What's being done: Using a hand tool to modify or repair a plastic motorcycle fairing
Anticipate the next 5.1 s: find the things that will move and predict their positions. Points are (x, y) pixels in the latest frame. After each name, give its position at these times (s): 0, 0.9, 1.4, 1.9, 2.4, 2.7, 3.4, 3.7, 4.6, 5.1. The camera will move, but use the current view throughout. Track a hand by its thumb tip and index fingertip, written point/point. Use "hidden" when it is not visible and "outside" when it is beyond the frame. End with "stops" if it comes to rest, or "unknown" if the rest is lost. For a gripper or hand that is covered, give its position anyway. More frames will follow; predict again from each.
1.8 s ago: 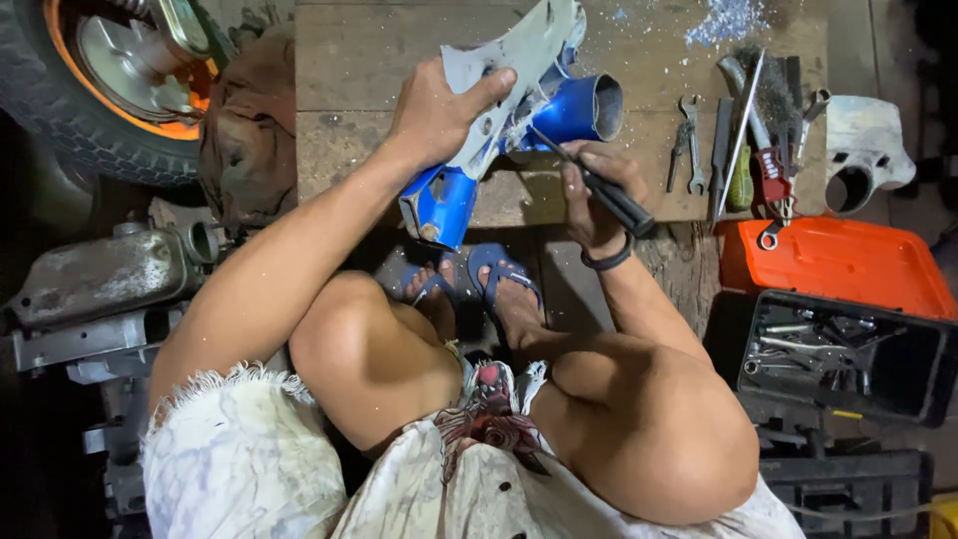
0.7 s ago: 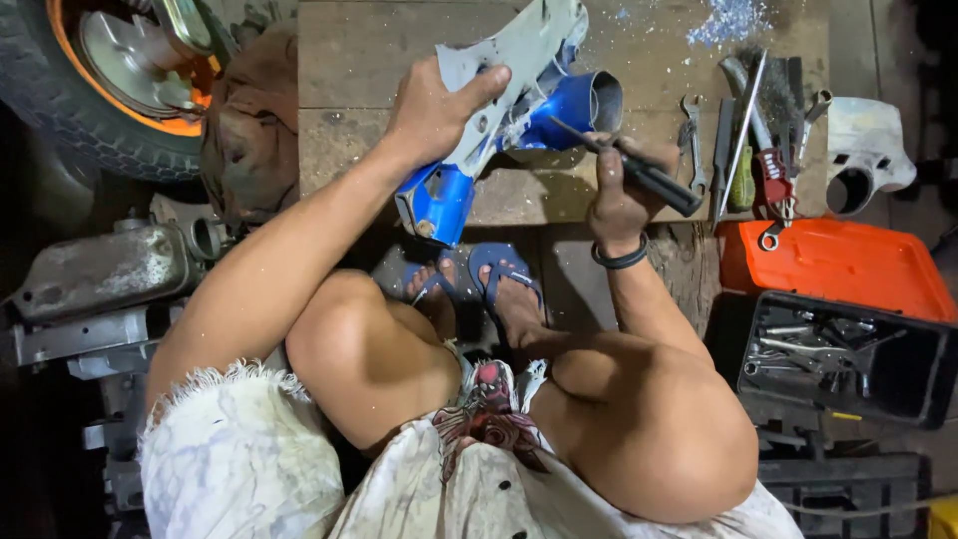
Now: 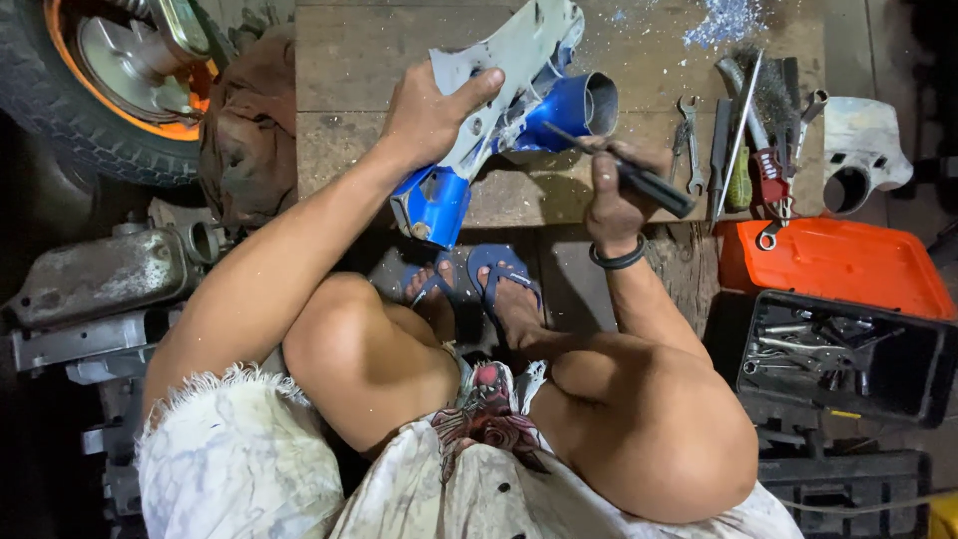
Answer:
black-handled scraping tool: (624, 169) (606, 164) (610, 166) (621, 167) (598, 172) (614, 163) (604, 160) (608, 153) (590, 159) (605, 154)
left hand: (498, 75)/(479, 105) (492, 74)/(454, 104) (494, 74)/(448, 106) (495, 74)/(474, 105) (495, 75)/(461, 110) (495, 73)/(459, 102) (497, 74)/(474, 107) (497, 75)/(479, 104) (495, 73)/(454, 105) (498, 73)/(481, 104)
right hand: (603, 158)/(621, 152) (582, 153)/(599, 147) (592, 157)/(610, 151) (605, 151)/(622, 147) (574, 163)/(581, 152) (596, 153)/(613, 149) (584, 148)/(604, 142) (589, 143)/(606, 141) (563, 149)/(579, 143) (581, 144)/(596, 137)

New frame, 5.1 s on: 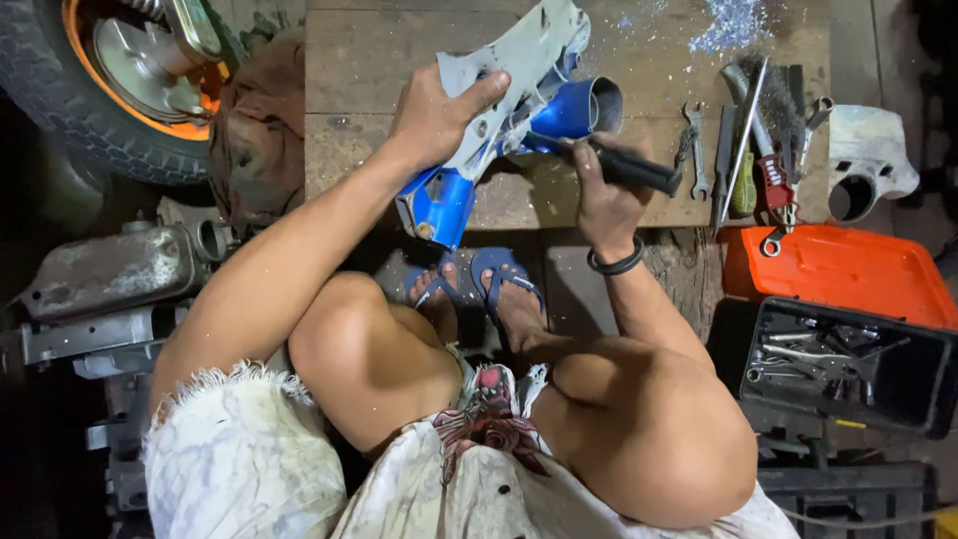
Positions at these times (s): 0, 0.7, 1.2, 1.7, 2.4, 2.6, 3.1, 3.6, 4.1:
blue and white motorcycle fairing: (501, 114) (497, 116) (498, 113) (497, 116) (497, 117) (497, 116) (512, 120) (546, 130) (539, 126)
black-handled scraping tool: (608, 160) (596, 170) (592, 172) (607, 162) (598, 171) (594, 173) (709, 149) (682, 155) (659, 166)
left hand: (503, 79)/(486, 109) (496, 82)/(481, 111) (499, 79)/(471, 104) (497, 82)/(488, 105) (497, 81)/(472, 110) (499, 81)/(479, 108) (518, 84)/(475, 112) (583, 86)/(556, 108) (568, 85)/(549, 101)
right hand: (584, 150)/(599, 143) (577, 168)/(594, 155) (571, 166)/(586, 158) (587, 156)/(604, 151) (580, 161)/(600, 156) (576, 161)/(586, 159) (704, 135)/(708, 132) (658, 139)/(676, 138) (631, 147)/(658, 146)

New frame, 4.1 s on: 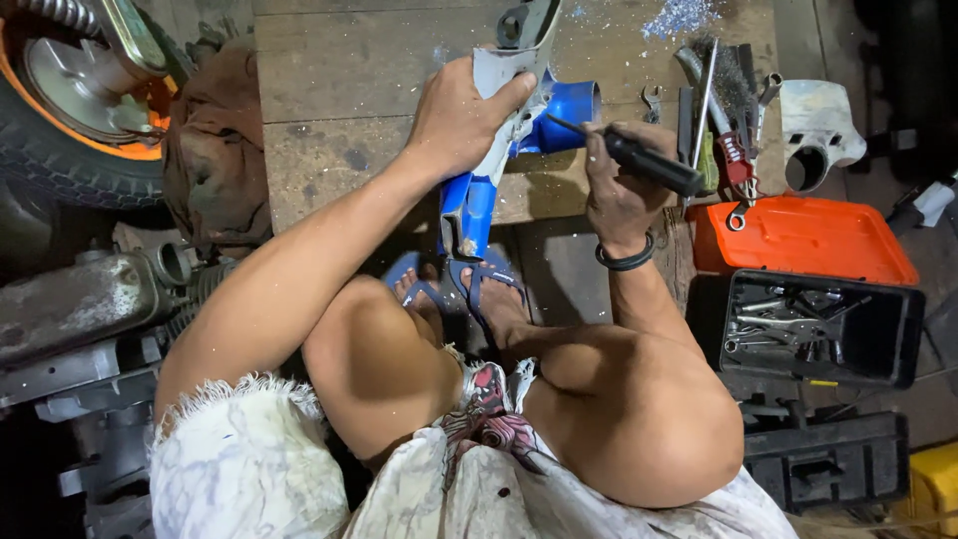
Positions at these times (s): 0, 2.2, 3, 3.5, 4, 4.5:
black-handled scraping tool: (624, 151) (615, 158) (614, 169) (597, 166) (624, 139) (616, 110)
right hand: (596, 134)/(621, 131) (580, 141)/(608, 138) (579, 145)/(603, 144) (578, 151)/(596, 151) (594, 119)/(617, 121) (584, 101)/(607, 97)

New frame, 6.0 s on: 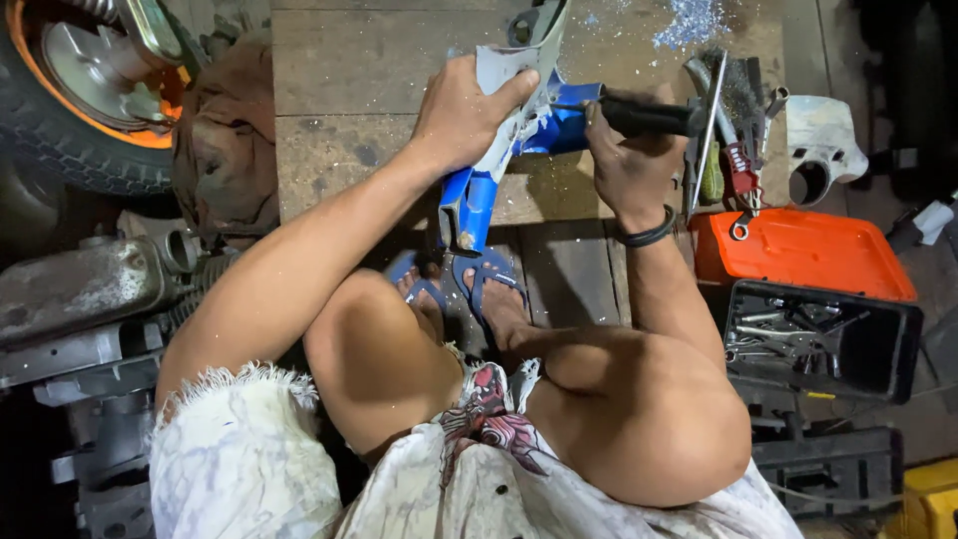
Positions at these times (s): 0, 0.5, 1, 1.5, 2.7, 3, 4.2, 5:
black-handled scraping tool: (621, 114) (635, 145) (621, 138) (623, 152) (634, 119) (633, 114) (625, 112) (638, 138)
left hand: (533, 77)/(518, 90) (534, 77)/(512, 98) (533, 75)/(512, 95) (533, 77)/(515, 98) (532, 77)/(503, 101) (531, 77)/(510, 99) (530, 77)/(500, 102) (531, 76)/(498, 104)
right hand: (593, 106)/(617, 103) (598, 126)/(618, 122) (596, 130)/(614, 120) (599, 134)/(621, 131) (603, 108)/(630, 99) (603, 103)/(624, 97) (595, 102)/(617, 104) (599, 122)/(634, 107)

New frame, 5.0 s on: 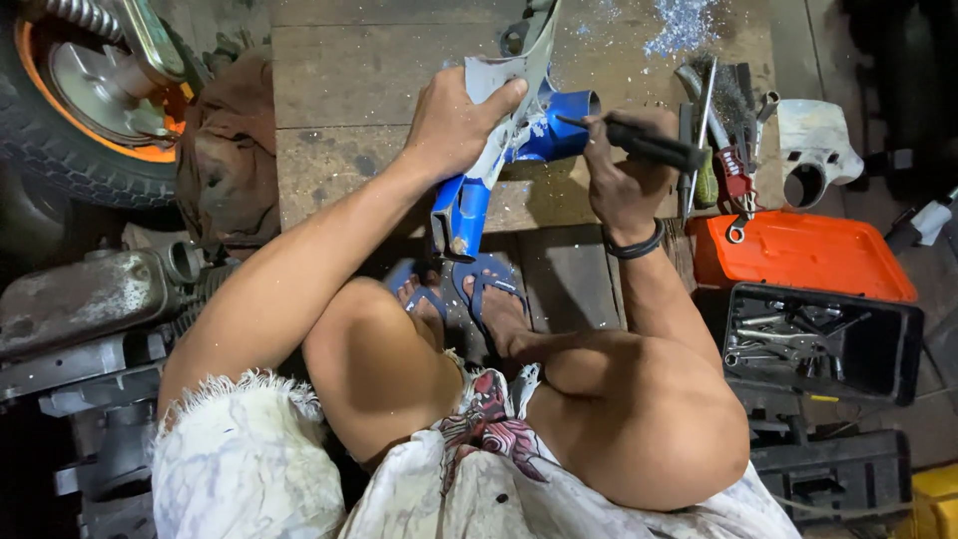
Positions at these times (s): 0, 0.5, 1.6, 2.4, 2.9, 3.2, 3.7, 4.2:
black-handled scraping tool: (627, 139) (615, 126) (609, 142) (626, 167) (607, 163) (608, 160) (607, 170) (604, 167)
right hand: (589, 125)/(622, 109) (586, 124)/(612, 115) (590, 130)/(612, 126) (594, 142)/(616, 143) (582, 141)/(598, 141) (581, 145)/(599, 143) (579, 147)/(595, 148) (577, 146)/(592, 149)

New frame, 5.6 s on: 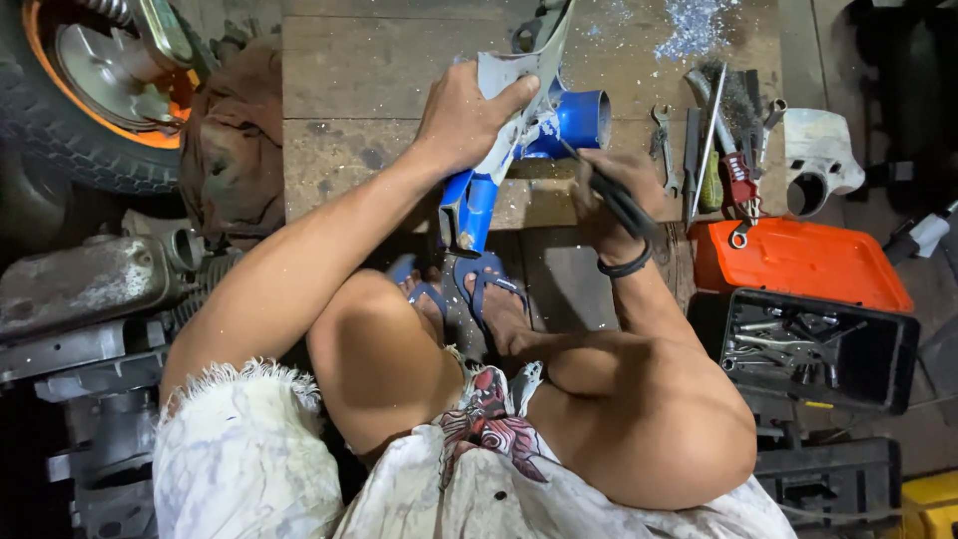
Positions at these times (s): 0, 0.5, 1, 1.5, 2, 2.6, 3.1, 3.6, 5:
blue and white motorcycle fairing: (506, 121) (506, 123) (506, 121) (505, 121) (507, 120) (514, 99) stops
black-handled scraping tool: (606, 189) (614, 198) (608, 202) (598, 211) (649, 185) (698, 155) (695, 177) (691, 170) (665, 157)
left hand: (533, 80)/(498, 105) (532, 80)/(489, 109) (532, 81)/(494, 107) (533, 78)/(492, 108) (536, 77)/(491, 109) outside/(478, 30) outside/(479, 25) outside/(469, 30) outside/(465, 29)
right hand: (592, 174)/(606, 167) (588, 167)/(599, 182) (591, 182)/(597, 177) (579, 179)/(593, 186) (637, 171)/(647, 168) (668, 130)/(702, 139) (639, 136)/(677, 137) (653, 136)/(688, 141) (639, 132)/(664, 136)

